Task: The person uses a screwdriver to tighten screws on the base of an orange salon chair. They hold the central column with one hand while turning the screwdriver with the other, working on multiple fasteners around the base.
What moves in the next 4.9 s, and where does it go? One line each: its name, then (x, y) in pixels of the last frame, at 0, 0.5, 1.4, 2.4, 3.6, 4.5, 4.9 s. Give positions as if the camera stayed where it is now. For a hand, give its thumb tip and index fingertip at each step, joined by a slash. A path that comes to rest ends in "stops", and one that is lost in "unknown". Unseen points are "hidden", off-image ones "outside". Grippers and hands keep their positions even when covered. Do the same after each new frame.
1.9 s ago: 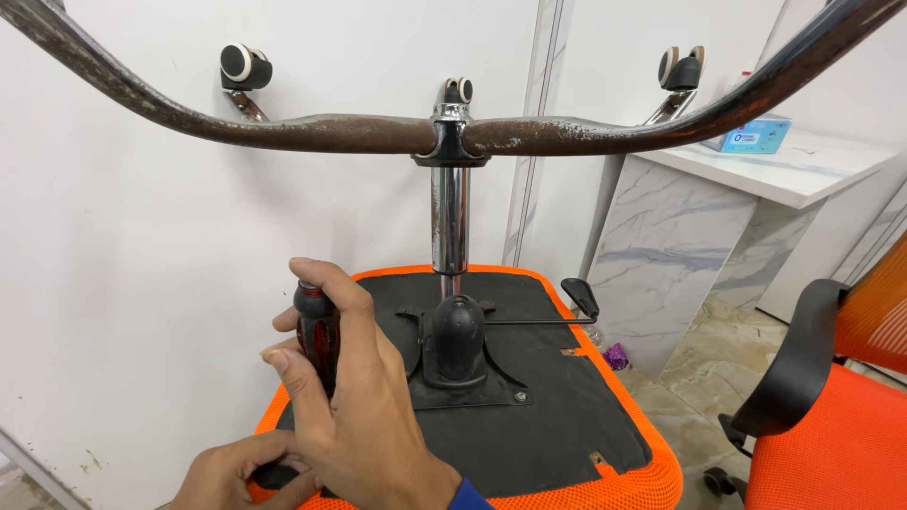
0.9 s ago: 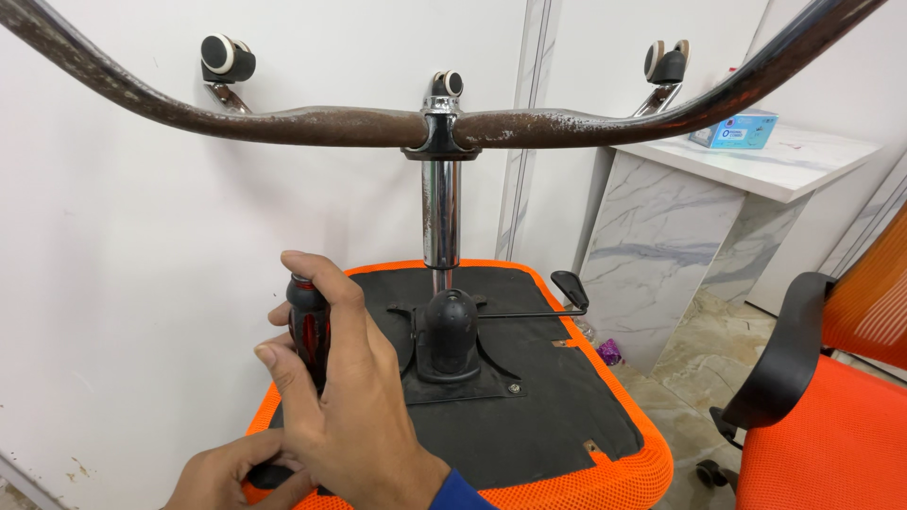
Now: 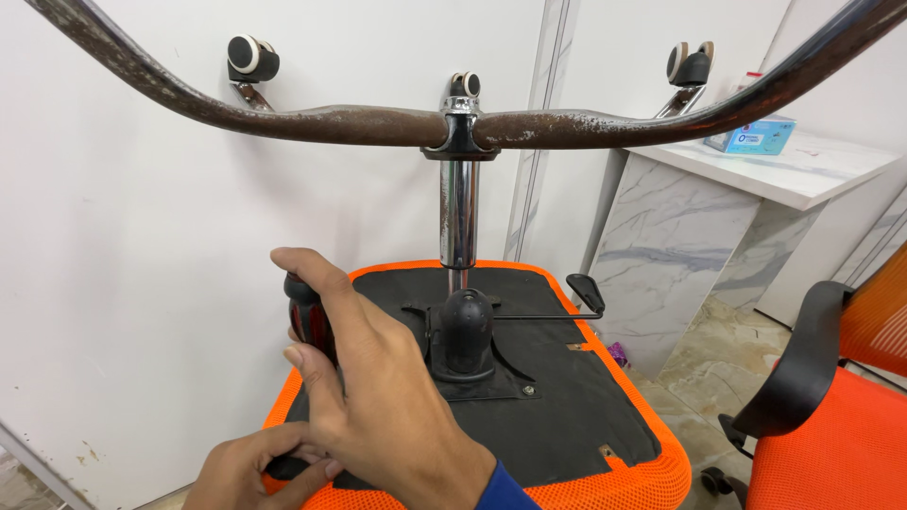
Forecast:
red and black screwdriver: (312, 329) (323, 337) (323, 333) (321, 336) (300, 318) (325, 370) (327, 356)
right hand: (290, 355)/(291, 255) (287, 359)/(294, 264) (293, 358)/(298, 259) (295, 362)/(304, 264) (305, 283)/(270, 292) (323, 284)/(298, 299) (367, 261)/(281, 315)

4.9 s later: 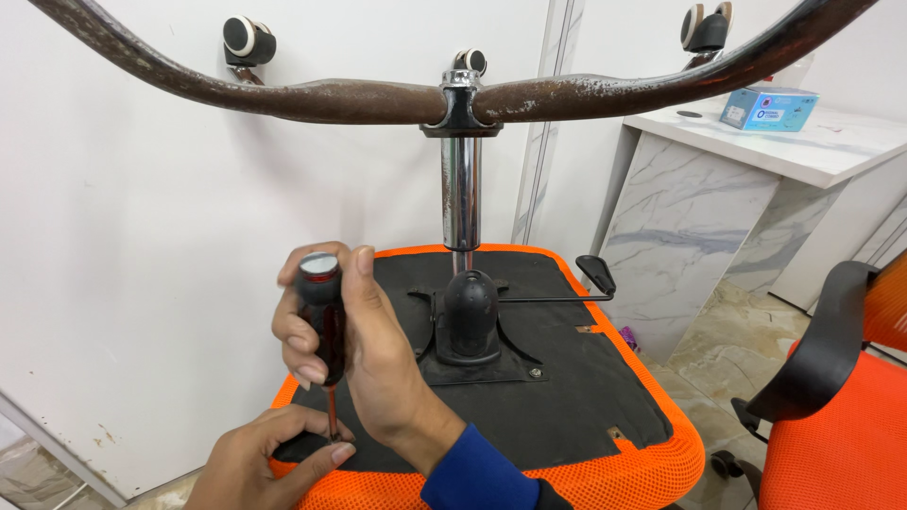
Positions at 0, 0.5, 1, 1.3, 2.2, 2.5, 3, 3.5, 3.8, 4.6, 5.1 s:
red and black screwdriver: (329, 340) (339, 302) (314, 317) (314, 305) (315, 306) (307, 312) (324, 310) (328, 302) (313, 316) (309, 319) (326, 316)
left hand: (351, 447)/(339, 439) (349, 442)/(343, 426) (345, 441)/(343, 423) (344, 445)/(341, 429) (346, 446)/(345, 435) (349, 446)/(358, 421) (349, 445)/(341, 435) (351, 440)/(336, 421) (345, 441)/(336, 431) stops
right hand: (368, 243)/(282, 299) (297, 287)/(321, 226) (273, 329)/(269, 235) (289, 326)/(284, 230) (290, 326)/(281, 222) (273, 328)/(276, 235) (293, 326)/(296, 236) (308, 324)/(304, 230) (274, 332)/(282, 241) (283, 346)/(278, 247) (284, 331)/(296, 240)

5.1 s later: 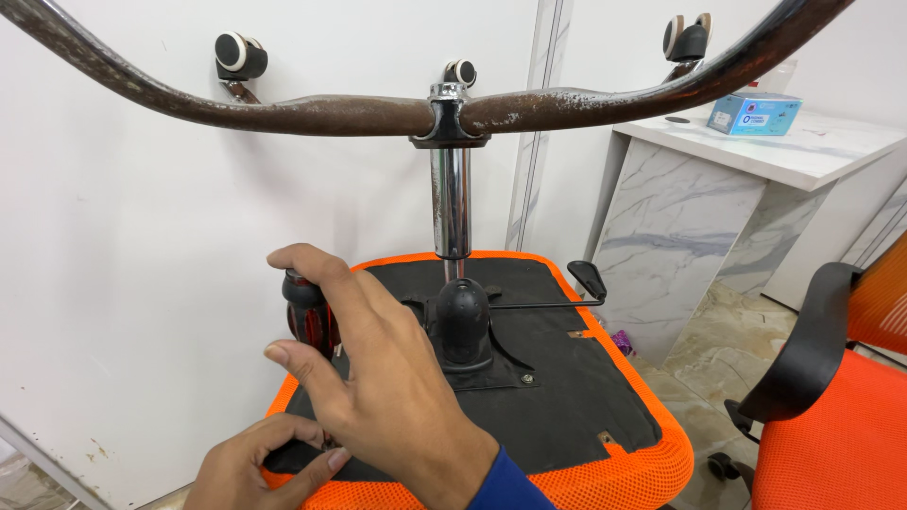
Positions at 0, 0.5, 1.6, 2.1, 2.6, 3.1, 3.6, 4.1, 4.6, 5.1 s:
red and black screwdriver: (313, 329) (310, 323) (307, 345) (309, 346) (315, 346) (325, 345) (323, 346) (330, 342) (306, 347) (316, 321)
right hand: (272, 345)/(283, 255) (282, 350)/(283, 256) (282, 265)/(260, 300) (331, 247)/(257, 300) (348, 249)/(274, 302) (370, 262)/(305, 295) (371, 253)/(286, 314) (370, 263)/(301, 301) (309, 308)/(279, 288) (310, 320)/(287, 230)

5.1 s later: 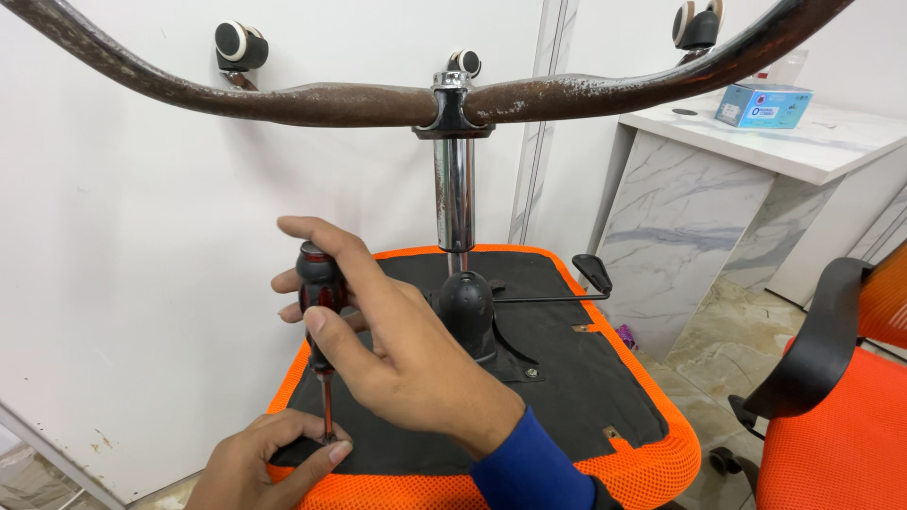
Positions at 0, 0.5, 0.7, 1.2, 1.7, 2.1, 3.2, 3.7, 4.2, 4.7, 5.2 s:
red and black screwdriver: (320, 315) (314, 317) (318, 317) (306, 311) (309, 307) (298, 316) (294, 311) (281, 322) (290, 315) (315, 298) (328, 306)
left hand: (344, 445)/(336, 444) (344, 445)/(336, 442) (345, 443)/(336, 443) (337, 454)/(326, 452) (344, 445)/(331, 436) (335, 444)/(334, 428) (336, 445)/(339, 422) (332, 449)/(337, 428) (339, 439)/(343, 425) (346, 442)/(331, 446) (341, 452)/(319, 458)
right hand: (314, 314)/(290, 222) (285, 331)/(272, 246) (280, 331)/(283, 248) (275, 331)/(262, 243) (292, 331)/(276, 241) (261, 336)/(257, 241) (263, 336)/(259, 236) (255, 348)/(253, 252) (266, 348)/(260, 244) (304, 331)/(302, 234) (295, 322)/(309, 236)

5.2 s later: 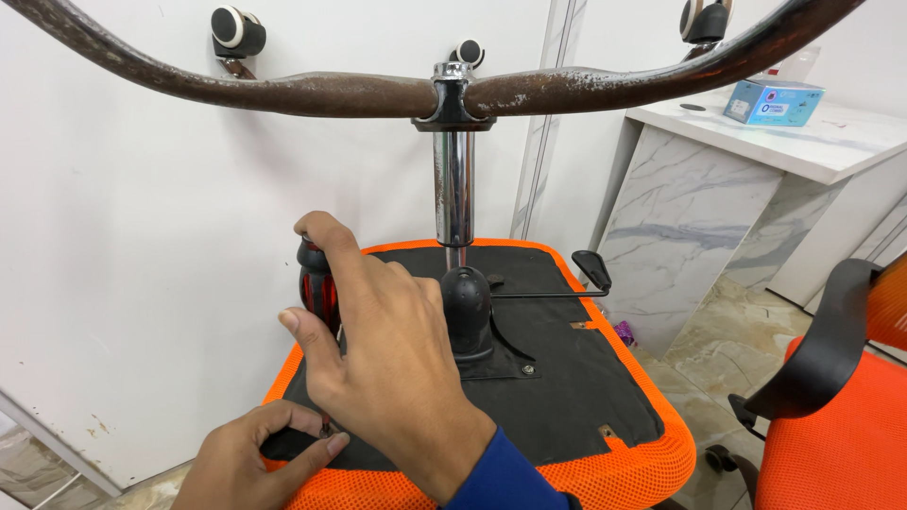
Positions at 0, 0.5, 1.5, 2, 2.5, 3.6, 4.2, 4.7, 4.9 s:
red and black screwdriver: (320, 302) (314, 307) (283, 313) (323, 297) (304, 295) (285, 317) (318, 298) (316, 305) (304, 319)
left hand: (334, 445)/(312, 450) (341, 440)/(323, 431) (354, 497)/(330, 385) (308, 450)/(322, 427) (311, 443)/(325, 422) (322, 446)/(317, 438) (316, 437)/(332, 413) (309, 440)/(342, 392) (325, 432)/(346, 393)
right hand: (286, 317)/(302, 230) (271, 325)/(289, 233) (251, 334)/(255, 243) (296, 313)/(308, 228) (292, 325)/(287, 237) (264, 348)/(255, 255) (290, 317)/(303, 234) (294, 327)/(301, 231) (282, 344)/(278, 253)

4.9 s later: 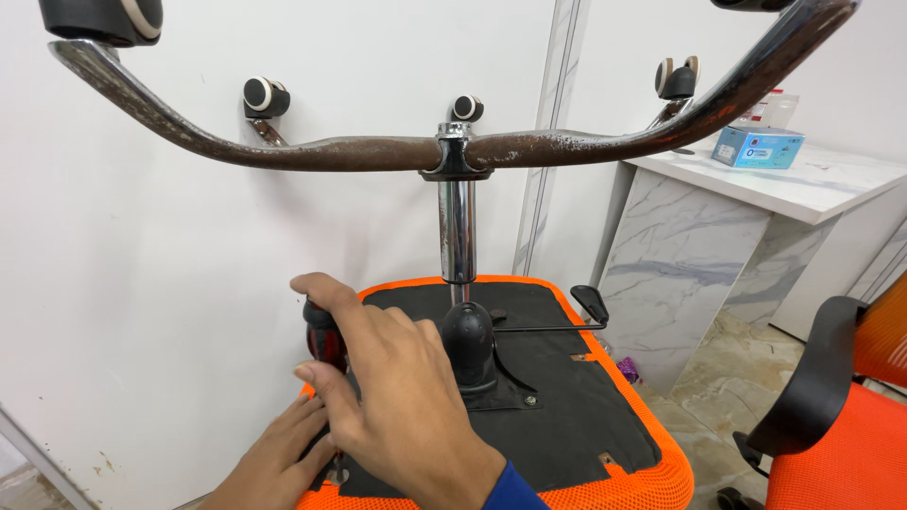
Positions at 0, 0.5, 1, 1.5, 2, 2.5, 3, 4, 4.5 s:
left hand: (334, 462)/(354, 423) (381, 406)/(383, 403) (377, 403)/(382, 391) (372, 403)/(383, 394) (373, 395)/(381, 388) (376, 405)/(382, 399) (386, 400)/(392, 392) (382, 399)/(388, 393) (372, 397)/(377, 394)
right hand: (307, 370)/(306, 288) (295, 374)/(296, 293) (302, 360)/(318, 278) (304, 363)/(307, 271) (320, 360)/(323, 271) (312, 367)/(317, 279) (292, 373)/(298, 285) (304, 363)/(297, 282) (312, 351)/(311, 270)

